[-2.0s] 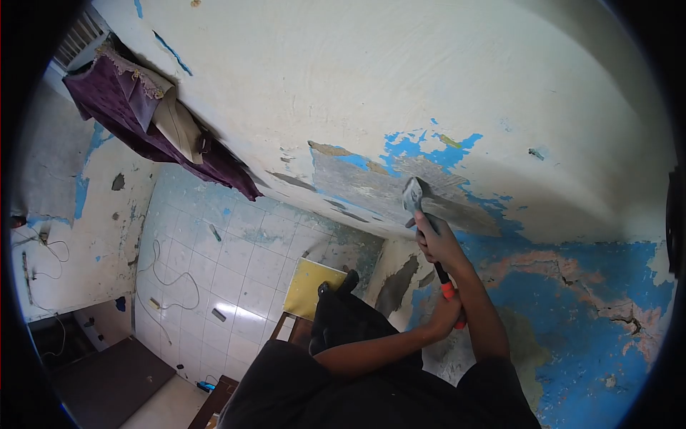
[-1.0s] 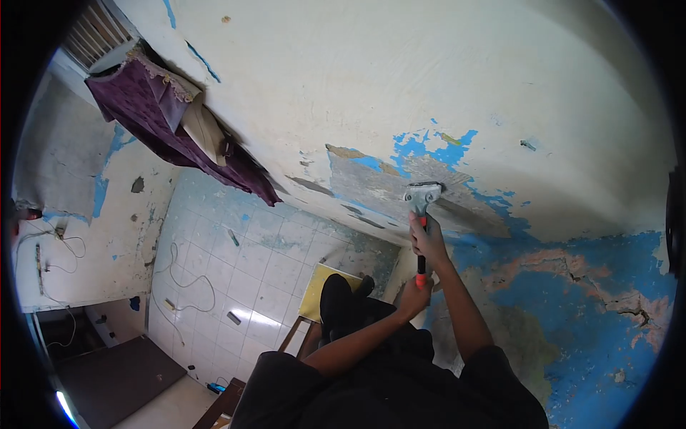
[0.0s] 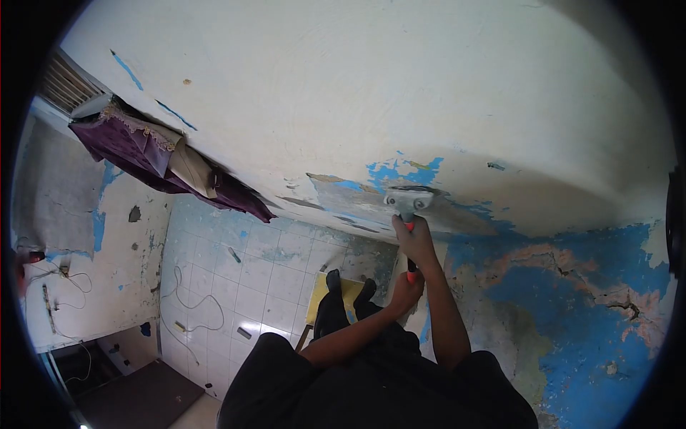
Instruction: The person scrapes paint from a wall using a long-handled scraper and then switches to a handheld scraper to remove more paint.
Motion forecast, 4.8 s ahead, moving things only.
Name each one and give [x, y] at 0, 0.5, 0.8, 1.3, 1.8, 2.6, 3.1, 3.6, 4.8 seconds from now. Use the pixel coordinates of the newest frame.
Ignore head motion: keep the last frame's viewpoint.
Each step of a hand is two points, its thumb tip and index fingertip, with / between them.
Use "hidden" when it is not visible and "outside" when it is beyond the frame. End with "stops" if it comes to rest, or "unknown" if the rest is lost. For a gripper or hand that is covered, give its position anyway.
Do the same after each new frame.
long-handled scraper with orange and black grip: [409, 226] [402, 224] [401, 222] [398, 213] [383, 225] [381, 223] [392, 202] [383, 225] [387, 224]
left hand: [422, 273]/[421, 282] [409, 274]/[405, 286] [405, 271]/[401, 281] [394, 262]/[390, 270] [382, 273]/[372, 284] [373, 270]/[365, 281] [386, 251]/[378, 259] [379, 279]/[373, 286] [384, 273]/[377, 282]
right hand: [398, 216]/[401, 231] [388, 214]/[391, 231] [386, 216]/[388, 231] [382, 209]/[384, 227] [369, 218]/[373, 235] [367, 216]/[368, 233] [376, 194]/[378, 216] [370, 221]/[372, 237] [375, 219]/[377, 238]

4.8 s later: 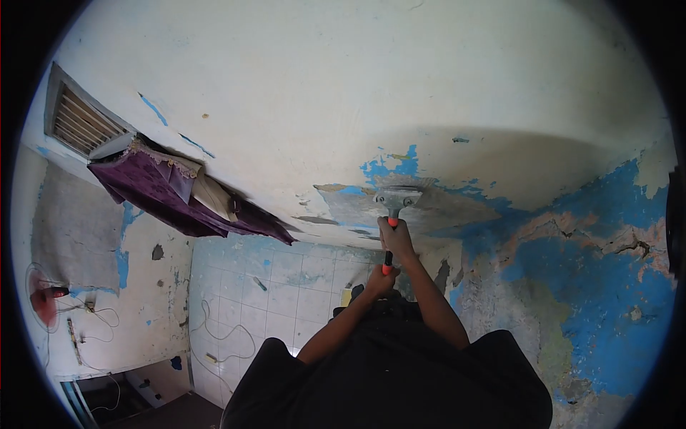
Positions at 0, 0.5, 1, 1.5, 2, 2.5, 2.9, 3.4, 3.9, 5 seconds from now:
long-handled scraper with orange and black grip: [392, 222] [392, 221] [394, 216] [393, 221] [396, 215] [392, 224] [392, 220] [397, 204] [389, 221] [386, 222]
left hand: [398, 269]/[393, 279] [398, 266]/[393, 276] [397, 268]/[391, 279] [391, 269]/[384, 279] [393, 269]/[387, 279] [388, 275]/[382, 284] [391, 268]/[386, 280] [397, 261]/[391, 272] [389, 271]/[383, 282] [384, 273]/[379, 284]
right hand: [380, 218]/[384, 234] [378, 214]/[382, 232] [378, 213]/[384, 230] [379, 216]/[384, 232] [382, 214]/[392, 228] [377, 221]/[388, 233] [376, 218]/[389, 230] [378, 201]/[392, 217] [372, 217]/[382, 231] [370, 216]/[378, 231]

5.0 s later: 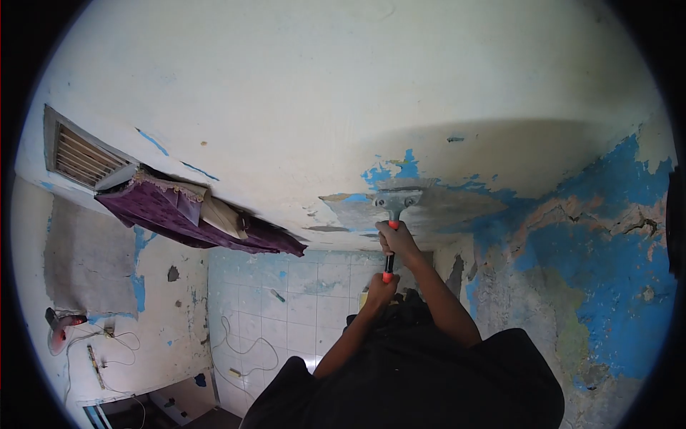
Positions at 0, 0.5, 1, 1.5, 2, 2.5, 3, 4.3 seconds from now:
long-handled scraper with orange and black grip: [393, 225] [392, 219] [391, 223] [388, 205] [388, 216] [391, 220] [397, 207] [392, 223]
left hand: [397, 276]/[392, 287] [399, 275]/[395, 286] [395, 278]/[391, 289] [395, 262]/[390, 275] [392, 270]/[388, 280] [394, 273]/[390, 282] [398, 264]/[394, 274] [380, 279]/[375, 288]
right hand: [376, 222]/[385, 235] [374, 218]/[386, 231] [372, 224]/[386, 236] [367, 206]/[382, 221] [369, 217]/[381, 230] [373, 222]/[386, 233] [377, 209]/[391, 224] [378, 218]/[382, 239]

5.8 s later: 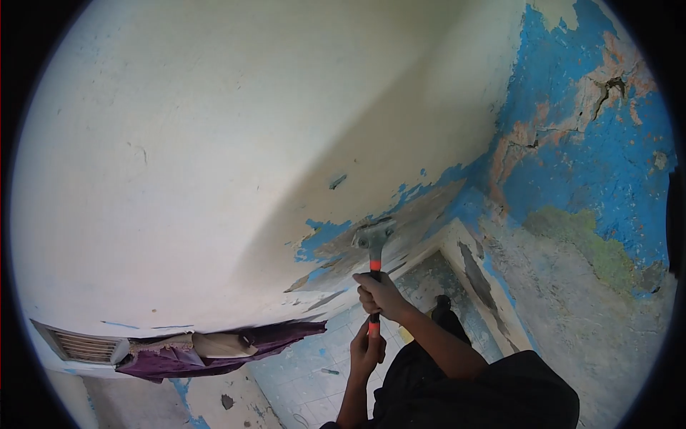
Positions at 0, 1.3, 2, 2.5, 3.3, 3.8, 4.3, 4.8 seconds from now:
long-handled scraper with orange and black grip: [375, 267] [358, 274] [353, 276] [372, 263] [376, 262] [364, 269] [364, 271] [385, 256]
left hand: [376, 330]/[377, 319] [353, 346]/[350, 332] [344, 349]/[340, 336] [359, 338]/[352, 324] [364, 337]/[356, 325] [354, 343]/[348, 331] [355, 344]/[352, 333] [372, 331]/[364, 319]
right hand: [357, 275]/[371, 289] [337, 284]/[356, 298] [334, 284]/[353, 298] [350, 268]/[369, 283] [352, 267]/[373, 281] [344, 275]/[365, 288] [340, 279]/[364, 293] [361, 260]/[384, 275]

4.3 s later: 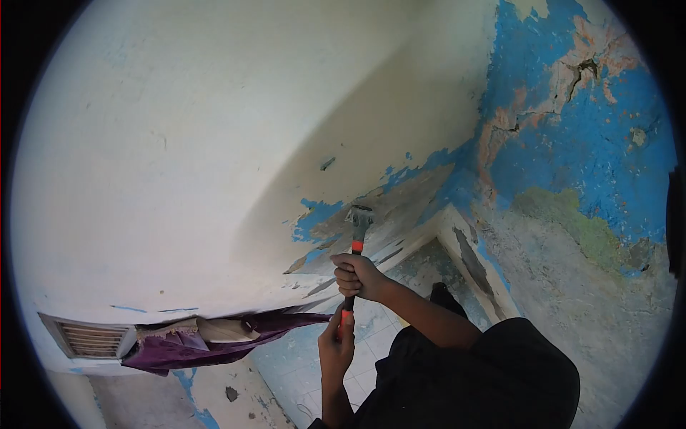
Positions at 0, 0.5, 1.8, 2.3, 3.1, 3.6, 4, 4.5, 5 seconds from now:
long-handled scraper with orange and black grip: [357, 249] [376, 234] [369, 237] [367, 237] [390, 220] [386, 225] [388, 237] [398, 226] [413, 198]
left hand: [350, 318]/[347, 309] [365, 305]/[358, 295] [359, 312]/[352, 301] [355, 311]/[349, 299] [374, 291]/[367, 278] [375, 296]/[367, 287] [397, 294]/[396, 301] [407, 282]/[404, 294] [414, 257]/[409, 266]
right hand: [334, 256]/[356, 269] [353, 238]/[375, 252] [345, 242]/[367, 256] [344, 241]/[365, 255] [370, 217]/[390, 232] [360, 229]/[381, 243] [371, 240]/[387, 250] [384, 226]/[397, 238] [395, 196]/[407, 210]

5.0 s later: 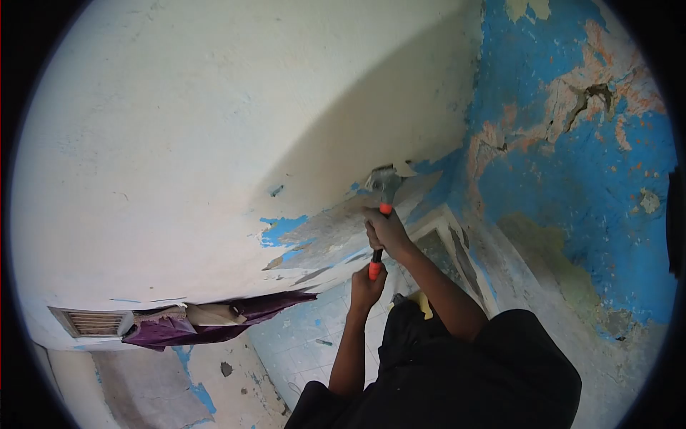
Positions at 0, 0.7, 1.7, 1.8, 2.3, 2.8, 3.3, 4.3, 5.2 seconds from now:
long-handled scraper with orange and black grip: [386, 210] [368, 243] [438, 175] [436, 179] [409, 201] [404, 209] [435, 187] [455, 174] [439, 186]
left hand: [384, 268]/[379, 275] [393, 278]/[393, 287] [418, 251]/[403, 257] [414, 255]/[404, 254] [389, 274]/[381, 260] [389, 284]/[382, 272] [414, 262]/[405, 252] [425, 247]/[416, 239] [417, 257]/[410, 251]
right hand: [363, 210]/[375, 224] [357, 241]/[365, 251] [416, 174]/[431, 194] [414, 177]/[432, 197] [386, 200]/[406, 217] [381, 211]/[402, 227] [413, 186]/[433, 203] [428, 174]/[445, 194] [416, 183]/[434, 202]

